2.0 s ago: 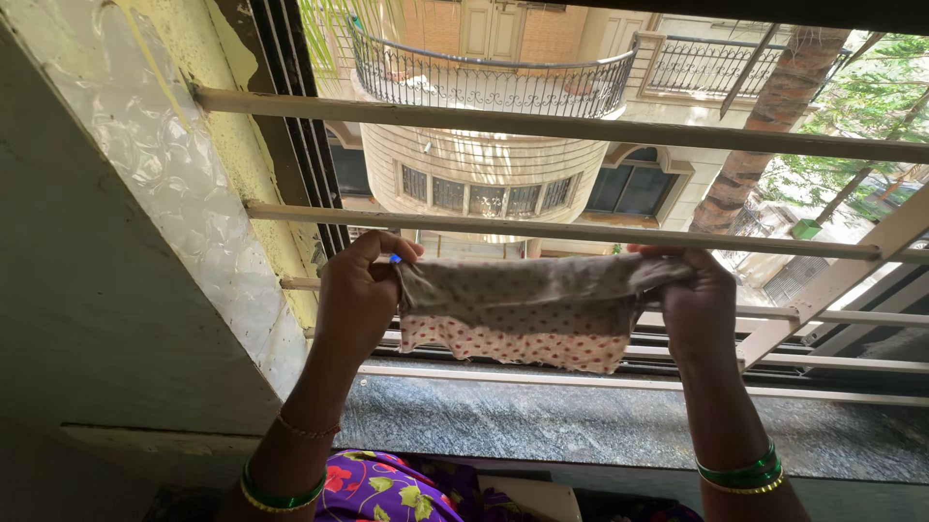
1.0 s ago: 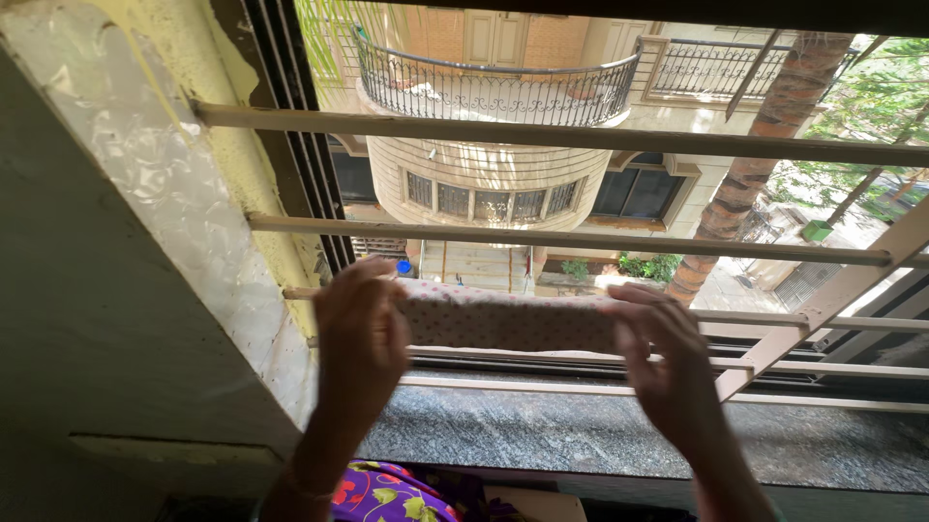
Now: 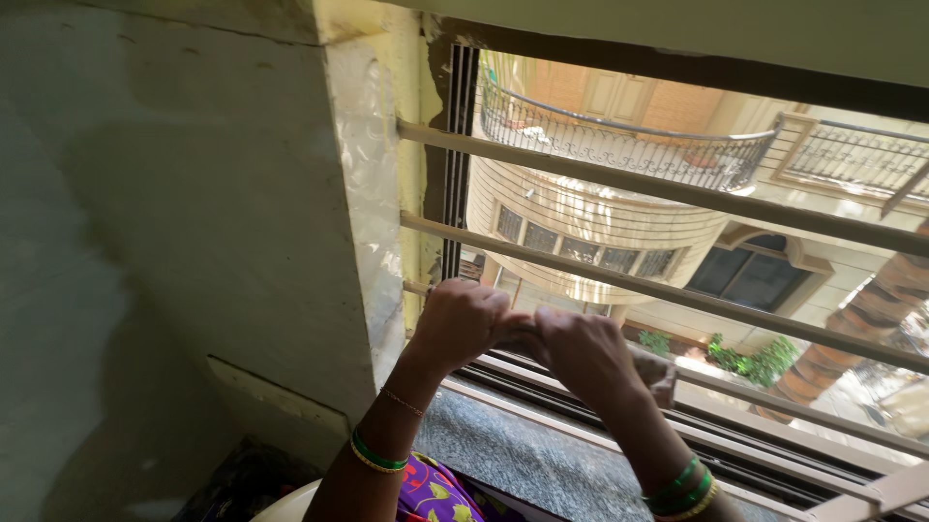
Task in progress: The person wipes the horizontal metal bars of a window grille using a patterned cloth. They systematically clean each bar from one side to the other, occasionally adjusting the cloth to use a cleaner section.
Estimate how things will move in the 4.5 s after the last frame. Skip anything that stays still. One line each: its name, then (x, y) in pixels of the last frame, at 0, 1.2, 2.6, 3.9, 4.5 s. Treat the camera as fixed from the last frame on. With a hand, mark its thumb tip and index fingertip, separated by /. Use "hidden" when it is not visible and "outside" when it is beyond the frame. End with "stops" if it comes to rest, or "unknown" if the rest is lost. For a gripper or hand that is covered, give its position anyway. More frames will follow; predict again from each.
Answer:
beige polka-dot cloth: (534, 334) (654, 354) (791, 385) (662, 355) (649, 356)
left hand: (526, 318)/(489, 323) (643, 360)/(602, 339) (736, 361)/(718, 366) (624, 336)/(603, 336) (614, 336)/(592, 338)
right hand: (515, 338)/(549, 343) (649, 364)/(688, 366) (795, 391)/(860, 405) (668, 357)/(708, 369) (665, 357)/(701, 371)

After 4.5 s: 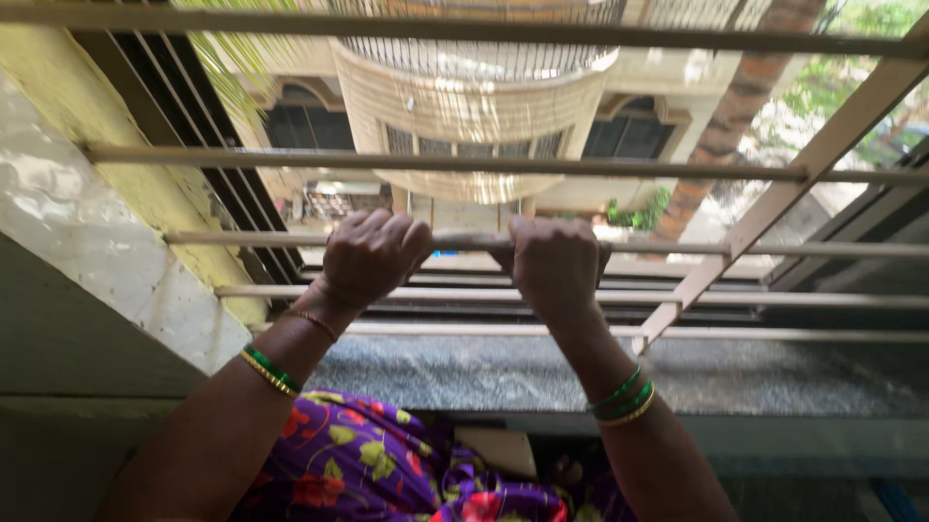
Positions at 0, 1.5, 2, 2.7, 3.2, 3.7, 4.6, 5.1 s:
beige polka-dot cloth: (470, 242) (463, 241) (465, 238) (464, 248) (461, 239) (358, 240) (345, 265) (337, 307)
left hand: (433, 231)/(408, 239) (421, 226)/(403, 236) (423, 228)/(402, 238) (423, 240)/(402, 249) (417, 232)/(403, 241) (310, 231)/(298, 232) (260, 283)/(267, 266) (272, 307)/(275, 267)
right hand: (488, 240)/(522, 245) outside outside (443, 505)/(436, 490) (489, 272)/(501, 235) (402, 255)/(393, 223) (401, 277)/(394, 267) (373, 319)/(377, 277)

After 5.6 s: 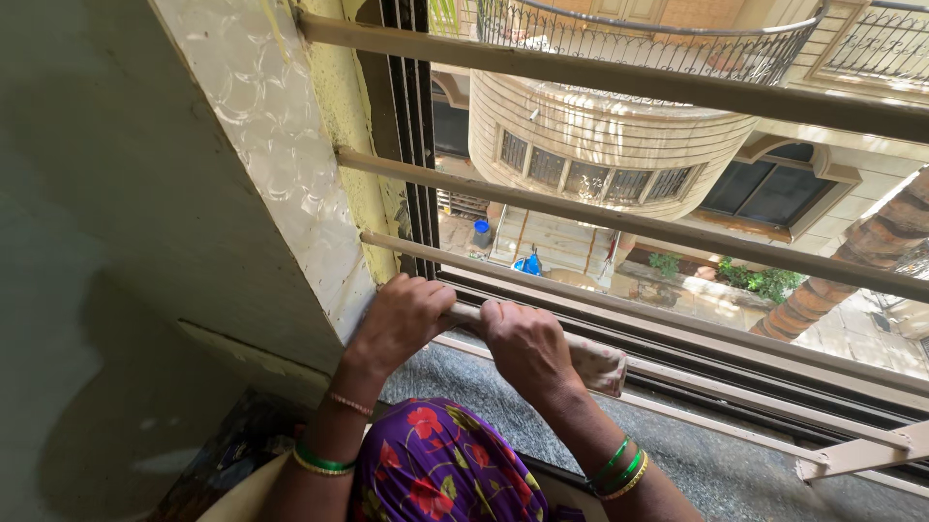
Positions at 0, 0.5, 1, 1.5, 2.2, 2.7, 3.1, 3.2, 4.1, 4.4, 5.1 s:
beige polka-dot cloth: (476, 320) (552, 343) (557, 337) (557, 334) (522, 325) (474, 319) (531, 337) (565, 345) (790, 403) (720, 386) (481, 318)
left hand: (460, 320)/(445, 313) (512, 332)/(483, 320) (511, 328)/(483, 314) (509, 319)/(486, 309) (495, 312)/(483, 314) (431, 296)/(434, 302) (492, 341)/(500, 305) (523, 343)/(527, 322) (742, 402)/(772, 375) (665, 379)/(675, 361) (437, 295)/(439, 291)
right hand: (480, 320)/(500, 323) (587, 370)/(614, 364) (593, 361)/(612, 358) (593, 354)/(613, 349) (550, 328)/(557, 336) (485, 333)/(497, 314) (558, 337)/(562, 341) (594, 350)/(597, 347) (816, 417)/(830, 380) (749, 411)/(758, 370) (508, 344)/(504, 302)

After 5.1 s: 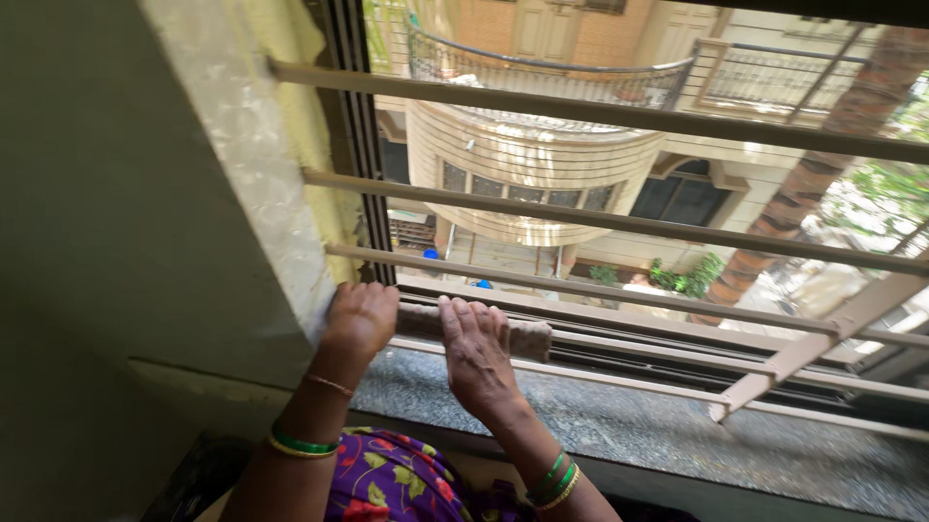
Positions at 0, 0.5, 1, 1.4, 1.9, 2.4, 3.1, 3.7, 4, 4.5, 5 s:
beige polka-dot cloth: (430, 320) (538, 339) (648, 353) (666, 355) (551, 341) (439, 329) (554, 339) (682, 355) (649, 350) (519, 343) (426, 330)
left hand: (386, 307)/(387, 303) (509, 385)/(531, 323) (614, 405)/(635, 343) (617, 400)/(653, 348) (499, 394)/(535, 329) (413, 357)/(427, 290) (512, 382)/(534, 317) (628, 391)/(671, 338) (571, 378)/(627, 336) (471, 365)/(496, 314) (395, 346)/(399, 295)
right hand: (456, 339)/(447, 300) (543, 358)/(546, 323) (672, 359)/(680, 333) (683, 368)/(705, 333) (567, 369)/(584, 325) (452, 369)/(460, 313) (557, 376)/(579, 331) (690, 378)/(731, 337) (643, 381)/(686, 337) (532, 367)/(546, 319) (451, 355)/(446, 308)

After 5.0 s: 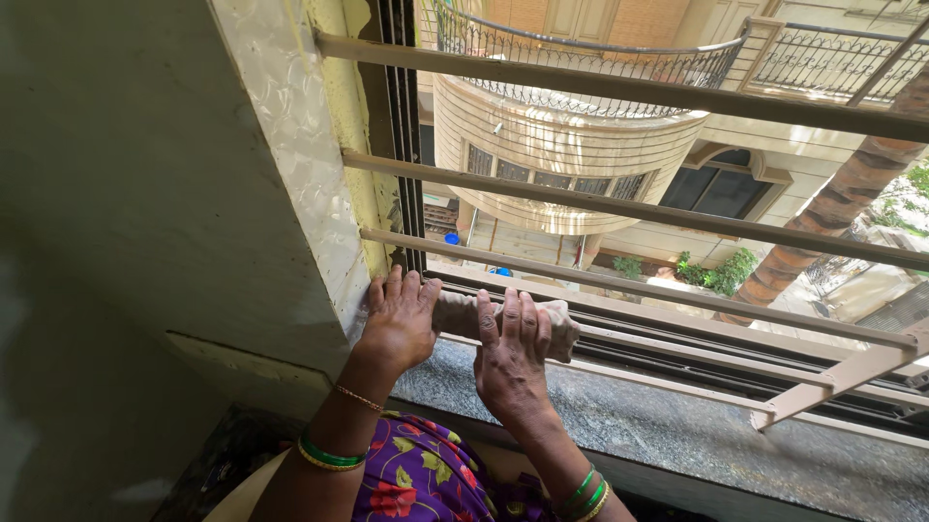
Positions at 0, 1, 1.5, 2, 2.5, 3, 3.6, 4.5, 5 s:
beige polka-dot cloth: (462, 315) (658, 349) (711, 370) (703, 361) (633, 371) (615, 377) (608, 378) (633, 387) (624, 378)
left hand: (429, 328)/(435, 278) (595, 381)/(641, 335) (634, 358)/(649, 321) (609, 344)/(624, 336) (545, 363)/(547, 367) (539, 348)/(542, 344) (555, 359)/(543, 358) (572, 370)/(570, 370) (552, 358)/(571, 352)
right hand: (487, 342)/(485, 293) (677, 374)/(695, 330) (779, 396)/(812, 359) (801, 387)/(797, 370) (716, 394)/(710, 386) (709, 375)/(714, 370) (662, 382)/(671, 361) (704, 393)/(696, 381) (682, 385)/(673, 373)

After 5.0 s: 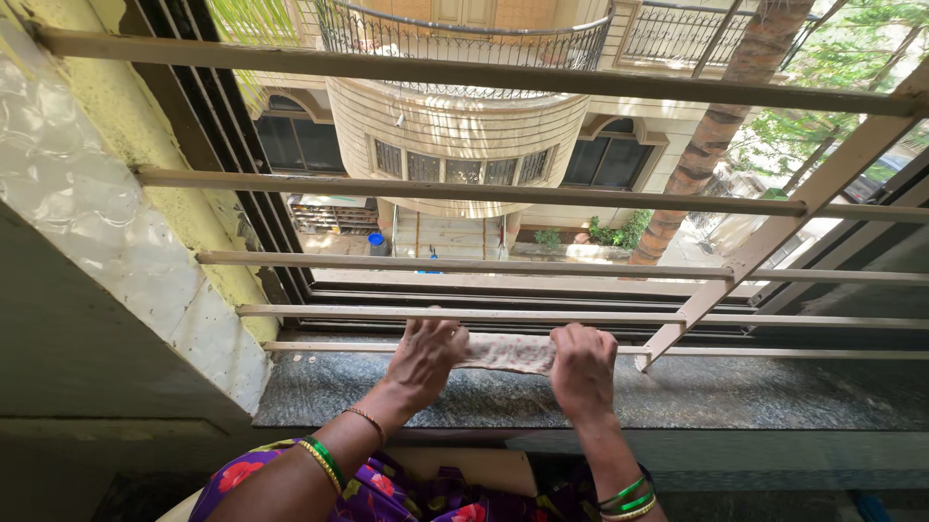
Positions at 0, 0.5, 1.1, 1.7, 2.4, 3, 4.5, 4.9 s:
beige polka-dot cloth: (508, 352) (492, 352) (531, 347) (544, 352) (431, 355) (338, 346) (543, 354) (552, 355)
left hand: (438, 347)/(455, 338) (496, 388)/(488, 341) (538, 389)/(529, 335) (539, 398)/(537, 343) (417, 403)/(425, 344) (338, 408)/(336, 324) (533, 404)/(530, 343) (534, 396)/(536, 339)
right hand: (561, 347)/(552, 338) (486, 373)/(496, 330) (534, 366)/(537, 330) (547, 377)/(550, 335) (431, 388)/(437, 340) (337, 380)/(348, 329) (557, 370)/(556, 336) (562, 362)/(563, 336)

